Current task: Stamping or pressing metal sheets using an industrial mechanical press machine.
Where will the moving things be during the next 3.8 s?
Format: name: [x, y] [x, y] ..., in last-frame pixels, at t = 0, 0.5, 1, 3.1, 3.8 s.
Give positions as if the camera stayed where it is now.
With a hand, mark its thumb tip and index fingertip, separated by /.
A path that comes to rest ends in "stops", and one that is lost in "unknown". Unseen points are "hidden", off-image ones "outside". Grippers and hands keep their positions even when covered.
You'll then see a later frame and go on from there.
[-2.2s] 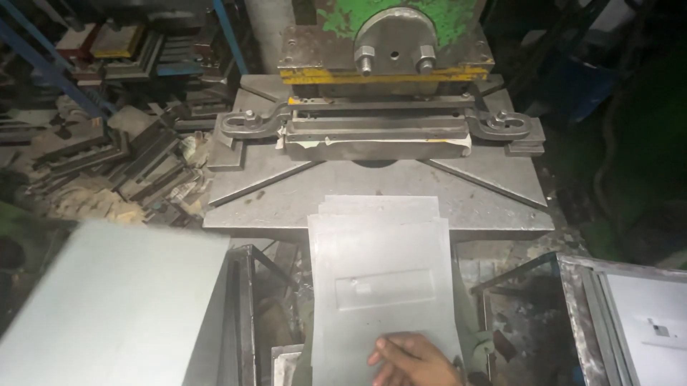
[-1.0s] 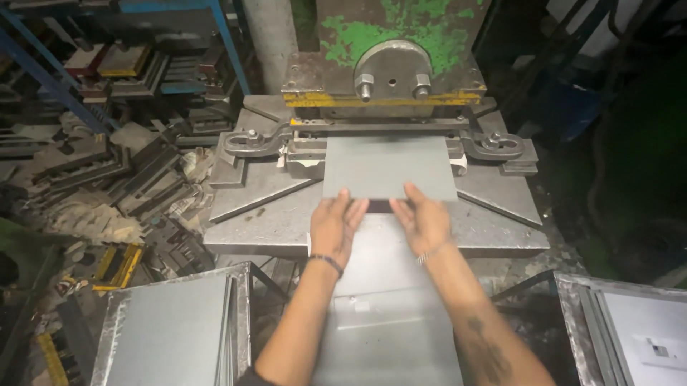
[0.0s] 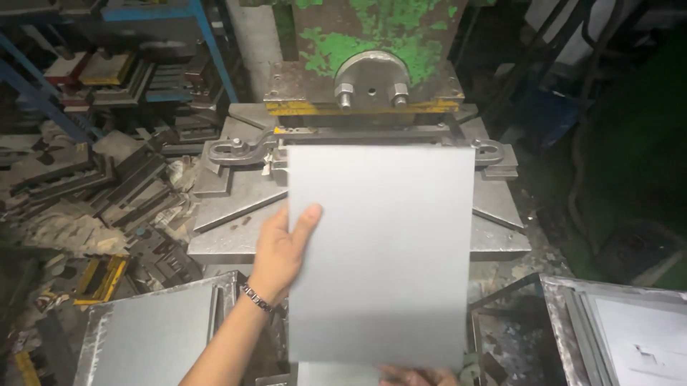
grey metal sheet: [379, 255] [374, 191] [375, 161] [374, 329] [374, 329]
grey metal sheet: [150, 343] [150, 343] [150, 343] [115, 314] [377, 184]
left hand: [320, 212]/[325, 205] [318, 190]/[330, 193] [322, 192]/[325, 193] [13, 356]/[47, 311] [339, 224]/[348, 228]
right hand: [408, 365]/[394, 347] [406, 232]/[402, 228] [403, 187]/[398, 189] [374, 351]/[363, 368] [405, 231]/[401, 233]

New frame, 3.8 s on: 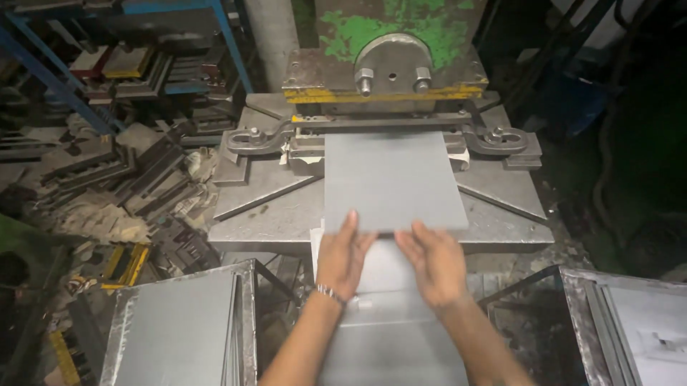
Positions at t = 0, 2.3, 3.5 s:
grey metal sheet: [391, 177] [383, 310] [383, 310]
grey metal sheet: [177, 337] [250, 245] [373, 154]
left hand: [352, 217]/[361, 221] [215, 367]/[221, 346] [317, 191]/[325, 192]
right hand: [419, 225]/[415, 227] [365, 351]/[353, 342] [390, 179]/[389, 181]

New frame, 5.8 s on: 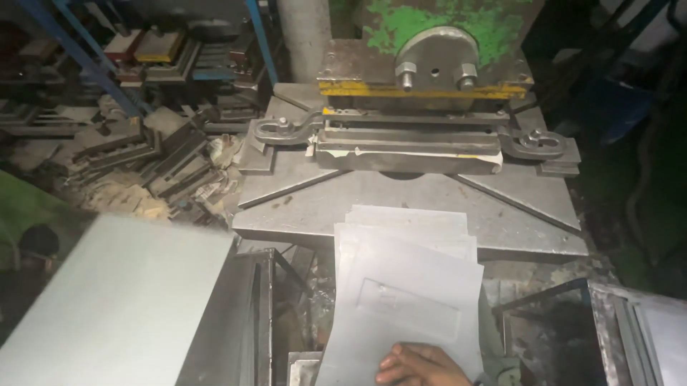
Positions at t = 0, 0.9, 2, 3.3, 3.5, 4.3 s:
grey metal sheet: [113, 316] [449, 197] [434, 149] [460, 313] stops
grey metal sheet: hidden [202, 309] [202, 309] [316, 261] [326, 257] [422, 145]
left hand: [142, 379]/[133, 353] [387, 231]/[383, 221] [289, 176]/[290, 176] unknown
right hand: [400, 342]/[390, 363] [443, 252]/[439, 259] [424, 173]/[421, 175] [411, 357]/[397, 372] [399, 371]/[380, 364] [433, 180]/[428, 182]

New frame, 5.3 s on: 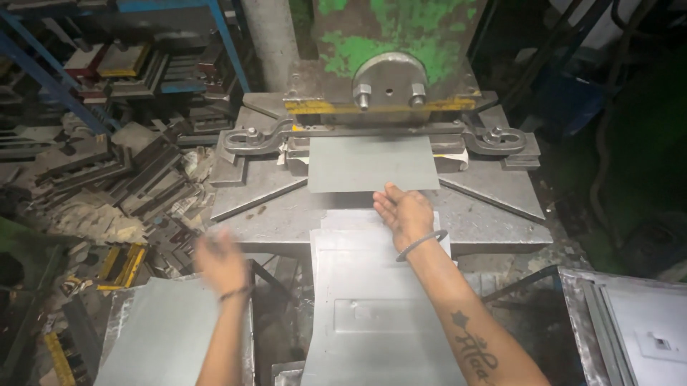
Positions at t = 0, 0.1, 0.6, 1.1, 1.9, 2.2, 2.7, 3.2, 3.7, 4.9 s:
grey metal sheet: [371, 157] [372, 159] [375, 202] [381, 319] stops
grey metal sheet: [166, 339] [166, 339] [196, 302] [235, 253] [382, 159] [371, 157] [385, 193] [387, 263] [383, 169] [374, 154]
left hand: [226, 232]/[205, 234] [189, 316]/[175, 313] unknown
right hand: [390, 187]/[394, 192] [390, 186]/[391, 192] [394, 269]/[384, 277] [387, 350]/[375, 364] [404, 186]/[398, 186] [392, 185]/[388, 186] [431, 260]/[410, 269] [429, 340]/[417, 319] [403, 208]/[396, 213] [392, 181]/[386, 184]

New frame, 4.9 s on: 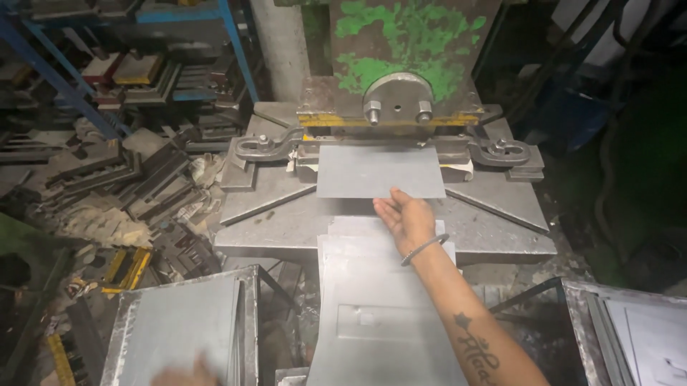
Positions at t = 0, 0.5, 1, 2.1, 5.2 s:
grey metal sheet: [380, 164] [382, 284] [387, 326] [387, 326] hidden
grey metal sheet: [180, 338] [181, 305] [181, 273] [385, 167] [393, 322]
right hand: [397, 190]/[391, 193] [407, 352]/[396, 367] [365, 356]/[355, 367] [401, 196]/[397, 198] outside

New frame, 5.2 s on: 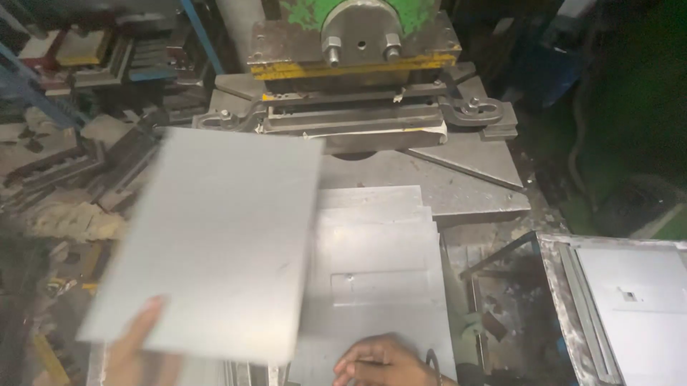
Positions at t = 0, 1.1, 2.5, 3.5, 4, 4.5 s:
right hand: [350, 366]/[343, 375] [375, 160]/[371, 160] [393, 94]/[400, 89] [396, 97]/[397, 91] [411, 100]/[415, 92] [396, 111]/[392, 92]

